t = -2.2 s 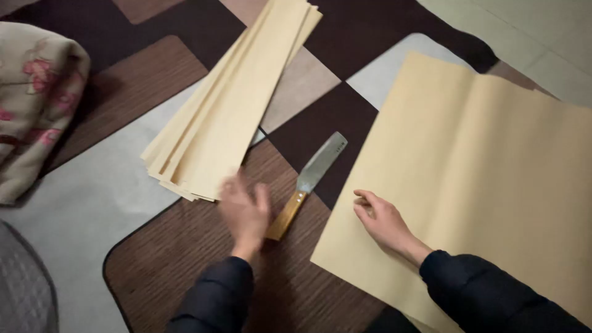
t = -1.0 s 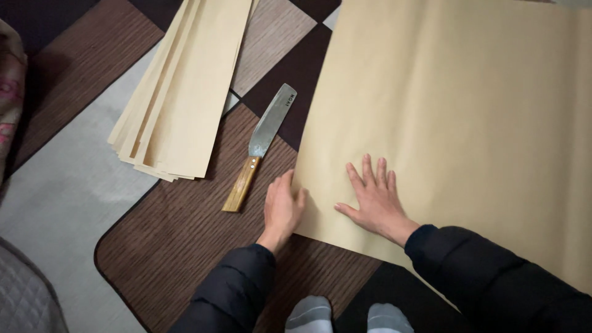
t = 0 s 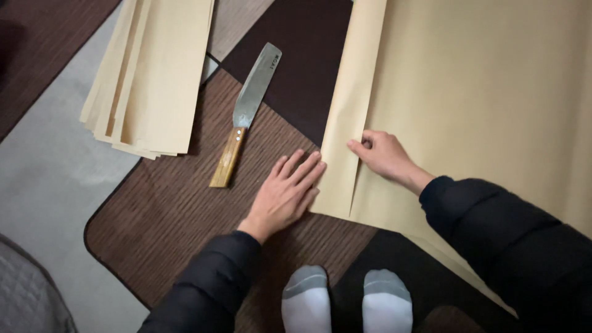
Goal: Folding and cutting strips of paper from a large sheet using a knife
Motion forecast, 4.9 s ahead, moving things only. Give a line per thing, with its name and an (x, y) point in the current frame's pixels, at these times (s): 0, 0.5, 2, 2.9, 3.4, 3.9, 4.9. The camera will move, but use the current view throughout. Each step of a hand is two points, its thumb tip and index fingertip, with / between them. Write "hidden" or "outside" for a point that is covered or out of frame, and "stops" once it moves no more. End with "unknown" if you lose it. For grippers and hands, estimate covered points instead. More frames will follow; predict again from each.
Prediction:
large tan paper sheet: (467, 106) (459, 118) (451, 128) (448, 127) (448, 125) (449, 115) (438, 112)
left hand: (317, 191)/(323, 162) (313, 193)/(323, 164) (315, 199)/(324, 168) stops
right hand: (348, 147)/(360, 155) (356, 155)/(364, 160) (361, 155)/(371, 159) (360, 156)/(371, 161) (362, 154)/(372, 159) (353, 158)/(370, 163) (325, 148)/(319, 126)

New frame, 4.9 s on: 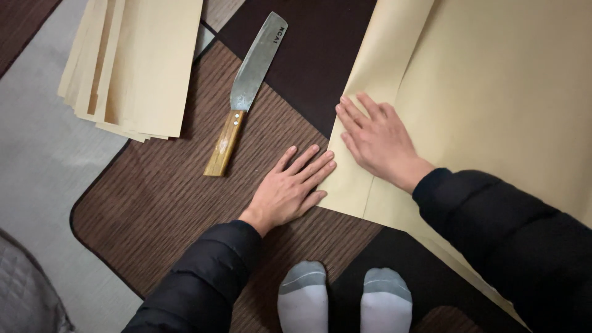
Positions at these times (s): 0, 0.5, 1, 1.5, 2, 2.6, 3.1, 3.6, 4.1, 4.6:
large tan paper sheet: (476, 102) (482, 106) (471, 112) (481, 107) (476, 96) (471, 93) (478, 81) (479, 70) (484, 48) (507, 43)
left hand: (325, 193)/(334, 162) (327, 194)/(335, 162) (310, 194)/(330, 173) (302, 229)/(319, 211) (317, 192)/(327, 164) (316, 188)/(328, 161) (316, 186)/(327, 159) (318, 185)/(327, 153) (334, 150)/(329, 140) (356, 71)/(361, 30)
right hand: (342, 134)/(337, 109) (342, 143)/(332, 120) (344, 146)/(330, 124) (337, 158)/(330, 130) (333, 153)/(323, 129) (345, 78)/(344, 51) (329, 145)/(326, 115) (353, 60)/(352, 28) outside (357, 18)/outside

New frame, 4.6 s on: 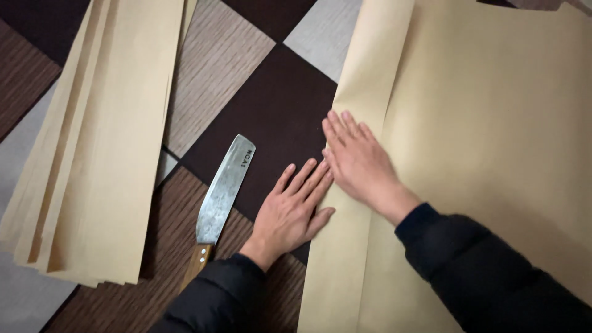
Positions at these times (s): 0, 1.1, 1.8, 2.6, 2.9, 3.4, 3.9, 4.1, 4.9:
large tan paper sheet: (472, 190) (467, 183) (468, 180) (458, 170) (460, 169) (456, 178) (454, 193) (454, 190) (440, 202)
left hand: (332, 210)/(332, 171) (335, 209)/(332, 172) (330, 208)/(329, 173) (328, 208)/(329, 175) (328, 210)/(327, 173) (325, 213)/(328, 180) (316, 330)/(317, 293) (311, 314)/(315, 280) (276, 330)/(275, 305)
right hand: (326, 151)/(324, 121) (317, 104)/(337, 69) (323, 56)/(342, 24) (328, 26)/outside (317, 63)/(342, 36) (300, 181)/(321, 146) (309, 187)/(321, 146) (328, 223)/(331, 186) (335, 266)/(336, 229)

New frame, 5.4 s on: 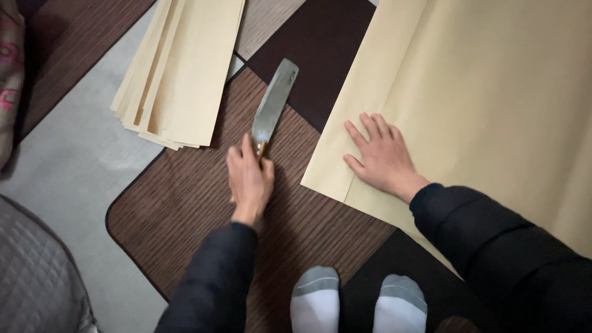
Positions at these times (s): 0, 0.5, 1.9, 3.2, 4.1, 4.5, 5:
knife with wooden handle: (264, 131) (297, 234) (296, 214) (294, 210) (292, 212) (289, 213) (294, 183)
left hand: (264, 163)/(246, 136) (289, 258)/(278, 240) (295, 241)/(281, 228) (293, 236)/(280, 223) (290, 238)/(277, 225) (288, 239)/(275, 225) (296, 210)/(283, 197)
right hand: (347, 157)/(349, 124) (349, 147)/(351, 119) (342, 155)/(351, 119) (340, 157)/(350, 119) (340, 169)/(351, 129) (339, 173)/(350, 132) (337, 173)/(348, 133)

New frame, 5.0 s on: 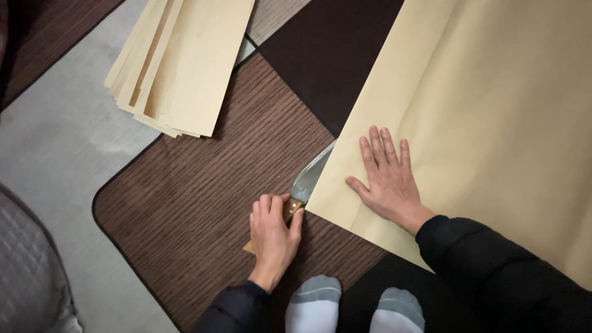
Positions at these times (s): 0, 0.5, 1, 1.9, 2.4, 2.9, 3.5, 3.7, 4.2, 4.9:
knife with wooden handle: (303, 187) (313, 158) (312, 154) (310, 161) (316, 143) (331, 109) (339, 95) (340, 93) (352, 65) (374, 15)
left hand: (303, 215)/(291, 200) (311, 187)/(299, 170) (337, 198)/(338, 172) (306, 188)/(293, 171) (312, 171)/(299, 156) (324, 138)/(313, 121) (333, 126)/(323, 110) (335, 126)/(324, 109) (347, 99)/(335, 84) (366, 52)/(355, 36)
right hand: (347, 179)/(362, 138) (346, 178)/(360, 138) (366, 125)/(378, 92) (380, 72)/(399, 40) (382, 69)/(401, 35) stops

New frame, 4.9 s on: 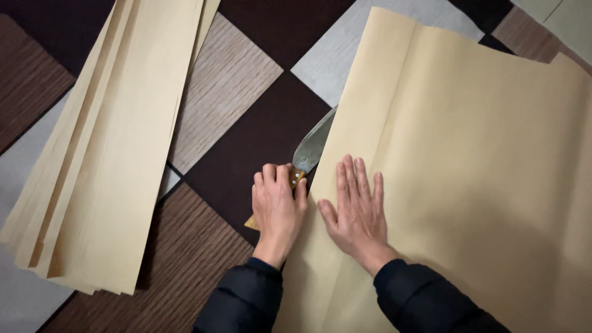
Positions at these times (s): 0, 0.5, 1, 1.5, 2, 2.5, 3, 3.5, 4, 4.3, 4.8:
knife with wooden handle: (307, 154) (318, 121) (326, 92) (334, 65) (334, 51) (278, 111) stops
long tan paper strip: hidden hidden hidden hidden (338, 189) (338, 189) (338, 189) (338, 189) (329, 199) (325, 198) (283, 199)
left hand: (305, 184)/(291, 170) (315, 150)/(301, 136) (320, 116)/(308, 105) (328, 86)/(317, 73) (331, 72)/(318, 61) (276, 154)/(252, 134) (249, 277)/(222, 256) outside/(263, 321) outside/(238, 329) outside/(238, 331) outside
right hand: (321, 202)/(340, 164) (321, 200)/(340, 162) (317, 202)/(340, 161) (314, 199)/(338, 160) (319, 198)/(336, 161) (335, 207)/(343, 175) (335, 230)/(340, 203) (337, 297)/(338, 267) (333, 305)/(335, 266) (335, 280)/(333, 260) (282, 244)/(286, 207)

